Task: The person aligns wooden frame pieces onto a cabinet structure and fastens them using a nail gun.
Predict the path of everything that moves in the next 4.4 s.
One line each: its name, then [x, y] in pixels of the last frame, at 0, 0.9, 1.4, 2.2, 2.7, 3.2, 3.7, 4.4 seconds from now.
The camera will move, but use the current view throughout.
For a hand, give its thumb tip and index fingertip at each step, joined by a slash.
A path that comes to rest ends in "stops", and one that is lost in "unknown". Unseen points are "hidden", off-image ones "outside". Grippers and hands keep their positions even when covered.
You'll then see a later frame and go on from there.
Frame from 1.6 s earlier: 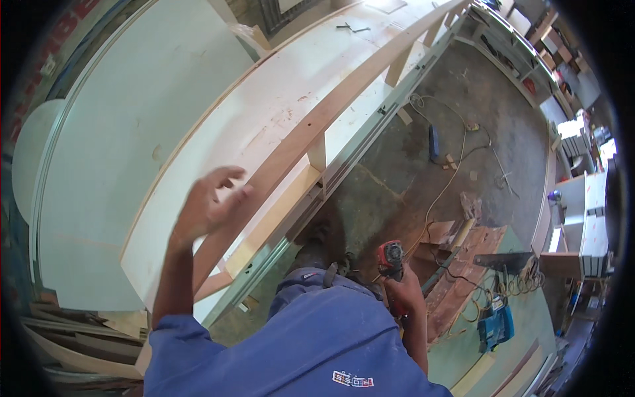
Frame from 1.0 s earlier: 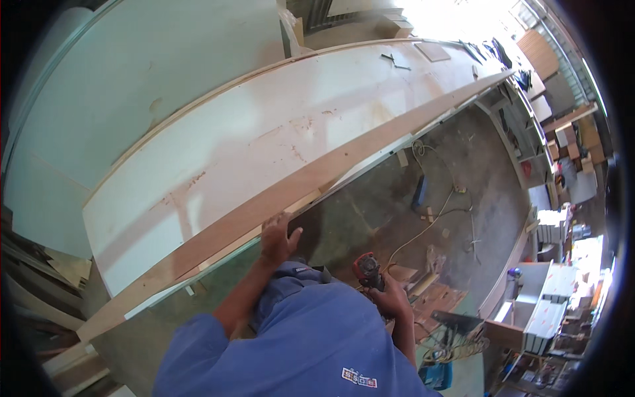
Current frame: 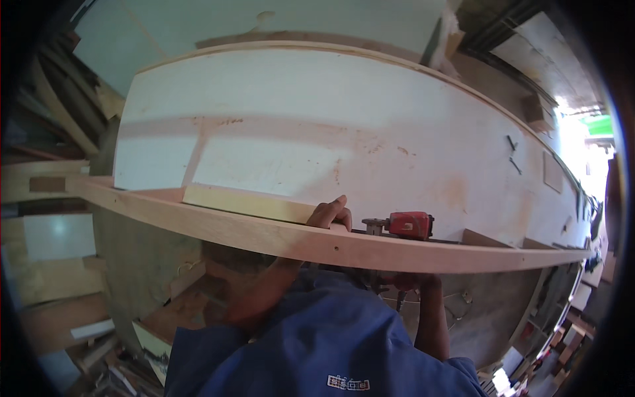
red pneumatic nail gun: [405, 232] [386, 236] [385, 235] [388, 227] [388, 227] [389, 223] stops
left hand: [342, 203]/[344, 233] [333, 214]/[344, 246] [332, 214]/[345, 241] [329, 232]/[328, 206] [329, 233]/[329, 209] [330, 231]/[331, 207] [324, 235]/[312, 205] [201, 188]/[197, 205]
right hand: [405, 251]/[402, 247] [379, 252]/[382, 248] [375, 252]/[378, 248] [378, 245]/[382, 242] [377, 246]/[378, 240] [380, 243]/[382, 237] stops

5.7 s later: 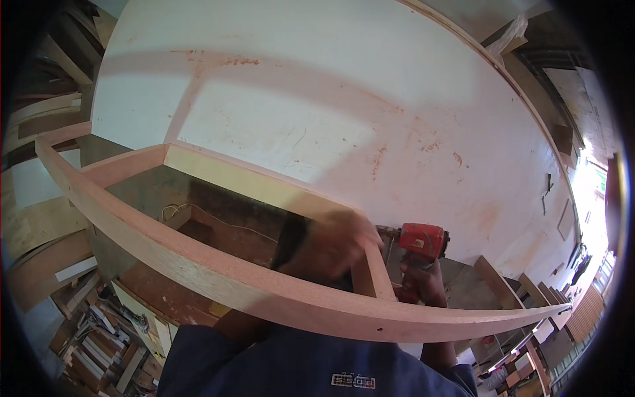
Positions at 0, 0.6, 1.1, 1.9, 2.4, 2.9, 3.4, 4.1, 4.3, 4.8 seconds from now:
red pneumatic nail gun: [418, 248] [409, 248] [410, 234] [434, 368] [589, 295] [426, 189] [407, 199] [403, 199] stops
left hand: [353, 237]/[360, 234] [375, 263]/[374, 264] [374, 255]/[372, 265] [365, 236]/[364, 255] [373, 240]/[375, 256] [379, 255]/[377, 265] [384, 263]/[378, 267] stops
right hand: [403, 266]/[407, 261] [394, 265]/[396, 262] [403, 254]/[405, 249] [423, 388]/[432, 375] [546, 319]/[557, 294] [432, 215]/[430, 200] [414, 221]/[412, 205] [415, 222]/[409, 207] [415, 224]/[409, 211] [411, 219]/[406, 206]

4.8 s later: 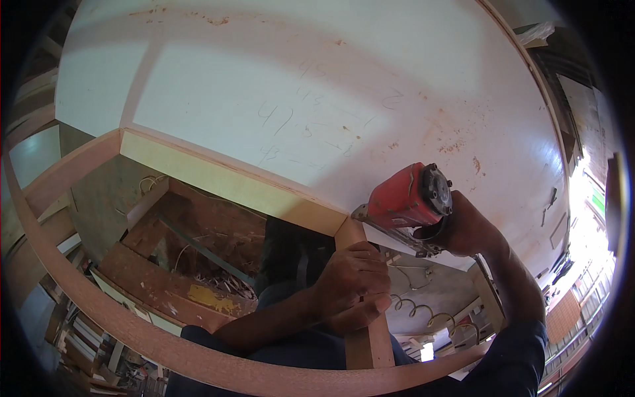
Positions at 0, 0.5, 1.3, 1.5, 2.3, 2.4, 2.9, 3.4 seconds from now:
red pneumatic nail gun: [408, 202] [405, 199] [410, 205] [407, 202] [563, 257] [582, 281] [466, 380] outside
left hand: [386, 305]/[375, 298] [385, 307]/[374, 298] [388, 307]/[372, 300] [389, 306]/[374, 299] [295, 229]/[288, 185] [283, 223]/[279, 176] [263, 182]/[260, 168] [266, 181]/[284, 145]
right hand: [417, 235]/[414, 216] [417, 236]/[409, 216] [415, 238]/[411, 216] [420, 238]/[411, 217] [549, 290]/[558, 273] [560, 309]/[575, 285] outside outside

